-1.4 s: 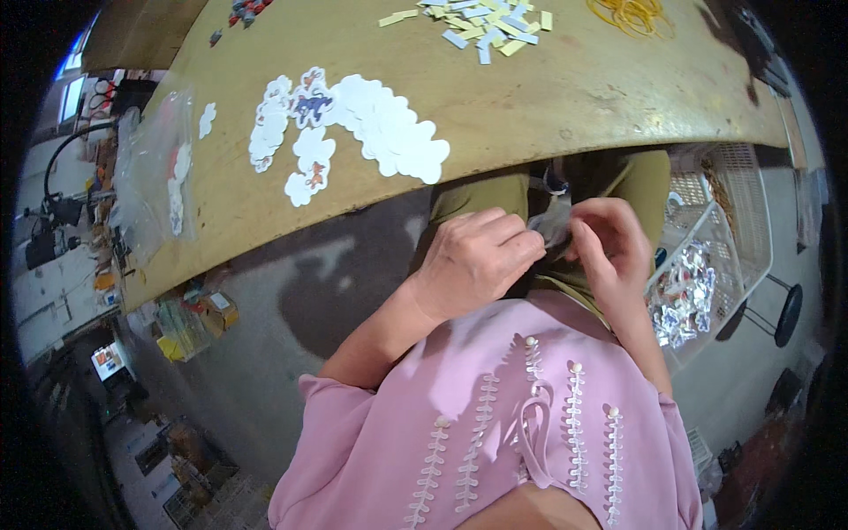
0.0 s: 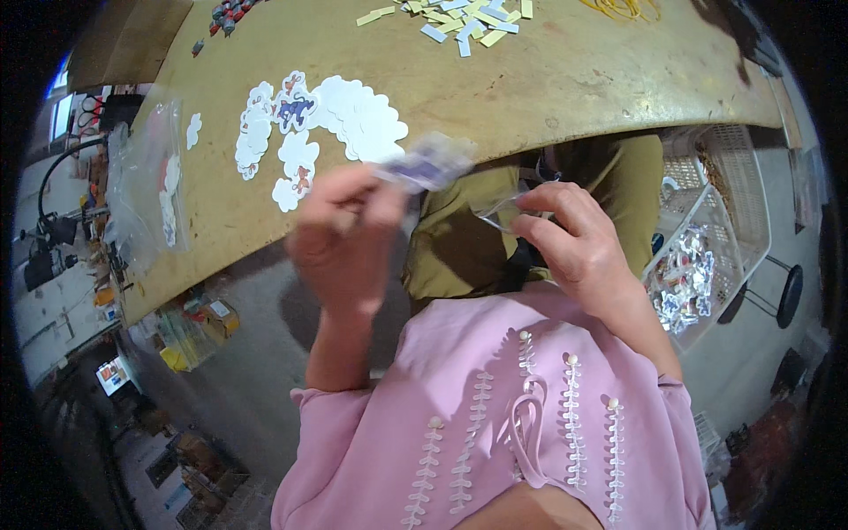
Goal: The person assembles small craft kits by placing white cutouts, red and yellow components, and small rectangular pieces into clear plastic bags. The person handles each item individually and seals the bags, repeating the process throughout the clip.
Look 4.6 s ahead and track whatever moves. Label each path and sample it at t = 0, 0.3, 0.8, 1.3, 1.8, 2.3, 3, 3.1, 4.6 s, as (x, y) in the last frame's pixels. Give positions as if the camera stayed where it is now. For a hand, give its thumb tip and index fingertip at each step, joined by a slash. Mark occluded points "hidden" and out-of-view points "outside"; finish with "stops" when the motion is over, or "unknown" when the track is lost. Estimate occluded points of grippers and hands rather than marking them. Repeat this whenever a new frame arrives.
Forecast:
small clear plastic bag: (504, 213) (522, 218) (506, 233) (493, 246) (497, 235) (493, 232) (478, 243) (476, 247) (516, 206)
white cutout with purple print: (424, 166) (502, 216) hidden hidden hidden hidden hidden hidden hidden
white cutout with orange print: (302, 179) (302, 179) (302, 179) (317, 187) (330, 195) (312, 188) hidden hidden hidden
left hand: (395, 186)/(385, 175) (470, 228)/(469, 216) (496, 248)/(499, 230) (350, 207)/(336, 188) (340, 215)/(319, 195) (306, 200)/(302, 197) (452, 259)/(449, 255) (455, 259)/(453, 254) (492, 203)/(505, 187)
right hand: (533, 241)/(522, 224) (526, 245)/(511, 229) (523, 250)/(515, 233) (525, 250)/(517, 243) (527, 244)/(517, 234) (519, 254)/(507, 241) (500, 273)/(491, 251) (499, 275)/(489, 253) (536, 236)/(539, 213)

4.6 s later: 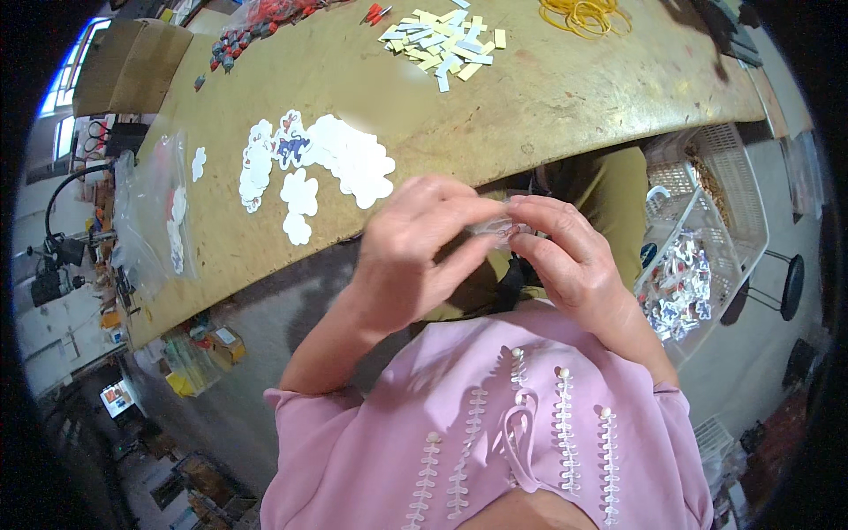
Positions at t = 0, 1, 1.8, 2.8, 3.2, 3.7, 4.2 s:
small clear plastic bag: (497, 229) (507, 224) (523, 215) (515, 196) (510, 200) (529, 192) (537, 216)
red and gray component: hidden hidden (406, 29) (515, 167) (505, 202) (526, 188) hidden
left hand: (475, 228)/(484, 212) (257, 66)/(251, 60) (395, 42)/(400, 35) (516, 183)/(520, 154) (429, 60)/(426, 46) (523, 145)/(533, 123) (525, 220)/(554, 200)
right hand: (519, 256)/(519, 234) (529, 247)/(525, 231) (548, 241)/(547, 224) (534, 211)/(530, 199) (544, 217)/(539, 206) (554, 212)/(551, 197) (549, 247)/(556, 221)

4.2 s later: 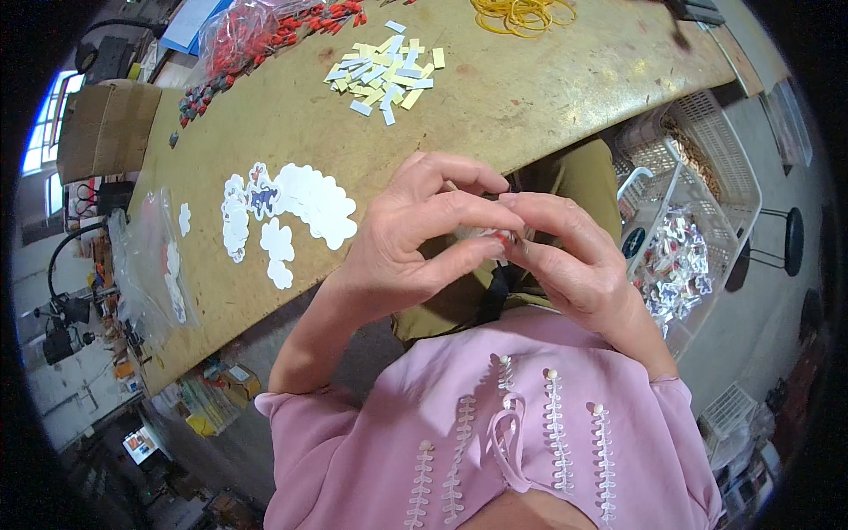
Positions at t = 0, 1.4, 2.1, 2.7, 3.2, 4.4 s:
small clear plastic bag: (493, 236) (521, 209) (487, 259) (487, 247) (489, 255) (515, 256)
white cutout with purple print: hidden hidden hidden hidden (486, 263) (519, 261)
yellow rubber band: hidden (464, 19) (482, 137) (489, 244) hidden (513, 276)
left hand: (481, 242)/(504, 219) (454, 41)/(453, 29) (457, 275)/(465, 263) (472, 263)/(463, 224) (463, 246)/(464, 244) (454, 244)/(478, 243)
right hand: (513, 263)/(514, 237) (547, 233)/(545, 221) (502, 277)/(495, 267) (508, 261)/(505, 254) (520, 239)/(514, 230) (554, 299)/(547, 293)

